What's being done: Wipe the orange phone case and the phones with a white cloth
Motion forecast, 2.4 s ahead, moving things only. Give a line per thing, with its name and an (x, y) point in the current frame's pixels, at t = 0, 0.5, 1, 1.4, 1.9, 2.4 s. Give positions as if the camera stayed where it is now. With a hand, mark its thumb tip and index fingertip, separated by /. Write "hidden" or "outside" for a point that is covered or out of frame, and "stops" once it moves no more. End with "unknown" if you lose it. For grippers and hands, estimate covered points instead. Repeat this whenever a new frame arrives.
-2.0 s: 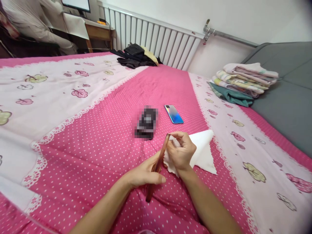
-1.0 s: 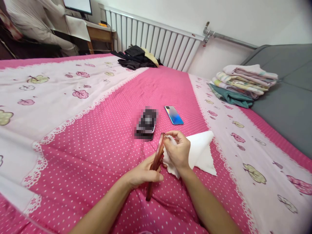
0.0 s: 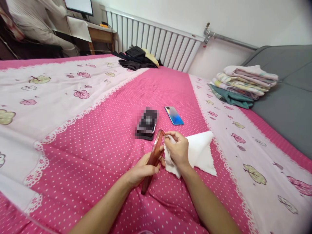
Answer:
translucent orange phone case: (153, 161) (150, 156) (147, 153) (147, 152) (151, 156) (154, 158)
left hand: (159, 171)/(167, 152) (155, 165)/(161, 140) (148, 158)/(158, 138) (148, 158)/(157, 138) (159, 165)/(161, 138) (162, 168)/(162, 137)
right hand: (166, 138)/(165, 134) (165, 135)/(165, 132) (169, 131)/(169, 134) (170, 129)/(165, 134) (171, 136)/(171, 135) (165, 141)/(162, 137)

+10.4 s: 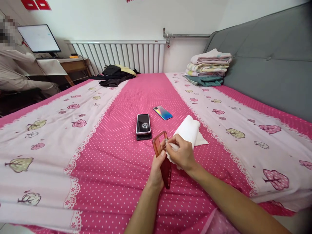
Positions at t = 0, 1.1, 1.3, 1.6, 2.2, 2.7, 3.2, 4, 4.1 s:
translucent orange phone case: (163, 160) (159, 160) (157, 159) (154, 158) (143, 155) (140, 155) (139, 153) (137, 145) (137, 145)
left hand: (163, 150)/(166, 140) (153, 144)/(163, 140) (151, 144)/(160, 139) (148, 144)/(158, 139) (133, 145)/(143, 137) (129, 147)/(142, 135) (123, 149)/(140, 133) (145, 147)/(150, 137) (146, 148)/(151, 138)
right hand: (168, 144)/(168, 144) (167, 153)/(164, 153) (165, 156)/(164, 157) (164, 157)/(162, 158) (158, 160)/(153, 158) (162, 163)/(157, 162) (162, 156)/(157, 156) (161, 159)/(154, 147) (162, 158)/(155, 147)

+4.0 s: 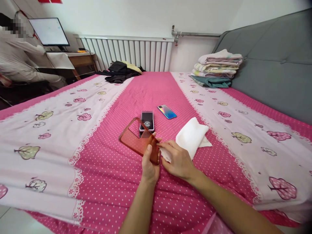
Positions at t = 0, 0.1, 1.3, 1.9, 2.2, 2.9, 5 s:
translucent orange phone case: (140, 141) (141, 142) (144, 143) (152, 145) (142, 146) (145, 143) (171, 154)
white cloth: (191, 137) (192, 138) (192, 138) (190, 140) (188, 142) (189, 141) (201, 140)
left hand: (149, 144)/(154, 135) (150, 144)/(155, 135) (153, 148)/(159, 136) (158, 153)/(158, 139) (148, 149)/(154, 139) (138, 146)/(158, 136) (165, 146)/(176, 141)
right hand: (164, 157)/(157, 145) (165, 156)/(158, 145) (167, 149)/(162, 146) (164, 154)/(161, 155) (160, 164)/(155, 165) (162, 158)/(160, 152) (171, 135)/(166, 130)

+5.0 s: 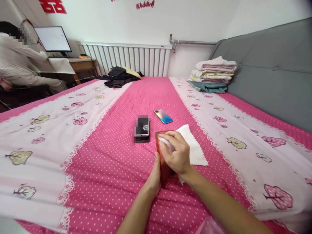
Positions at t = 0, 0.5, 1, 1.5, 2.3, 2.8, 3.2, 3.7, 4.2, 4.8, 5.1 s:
translucent orange phone case: (164, 160) (164, 159) (164, 159) (164, 160) (150, 149) (146, 148) (148, 149) (148, 149) (152, 151) stops
white cloth: (192, 148) (191, 147) (191, 147) (190, 147) (183, 148) (179, 150) (180, 149) (181, 145) (186, 148) (184, 149) (183, 150)
right hand: (163, 142)/(158, 136) (164, 141)/(161, 135) (163, 142)/(157, 137) (161, 146)/(154, 144) (151, 162)/(146, 165) (151, 173)/(147, 177) (151, 171)/(151, 176) (165, 148)/(160, 146) (161, 148)/(157, 146) (157, 152)/(154, 149) (157, 152)/(154, 150)

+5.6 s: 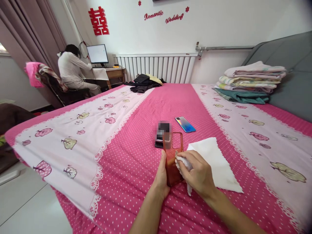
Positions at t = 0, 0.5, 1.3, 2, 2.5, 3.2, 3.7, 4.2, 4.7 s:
translucent orange phone case: (174, 159) (173, 158) (174, 160) (174, 156) (187, 166) (189, 164) (191, 166) (170, 151) (176, 149)
white cloth: (214, 164) (214, 164) (204, 165) (211, 155) (229, 160) (229, 161) (228, 162) (207, 165) (215, 162)
left hand: (166, 151)/(185, 155) (165, 151)/(186, 152) (164, 151)/(186, 153) (164, 149)/(186, 152) (180, 157)/(199, 162) (194, 168)/(200, 173) (198, 175)/(201, 182) (180, 157)/(181, 149) (189, 162)/(177, 144)
right hand: (181, 160)/(177, 156) (188, 158)/(208, 140) (191, 157)/(214, 142) (201, 142)/(201, 139) (197, 146)/(191, 140) (199, 144)/(189, 138) (195, 146)/(189, 142) (188, 148)/(190, 136) (186, 148)/(189, 144)

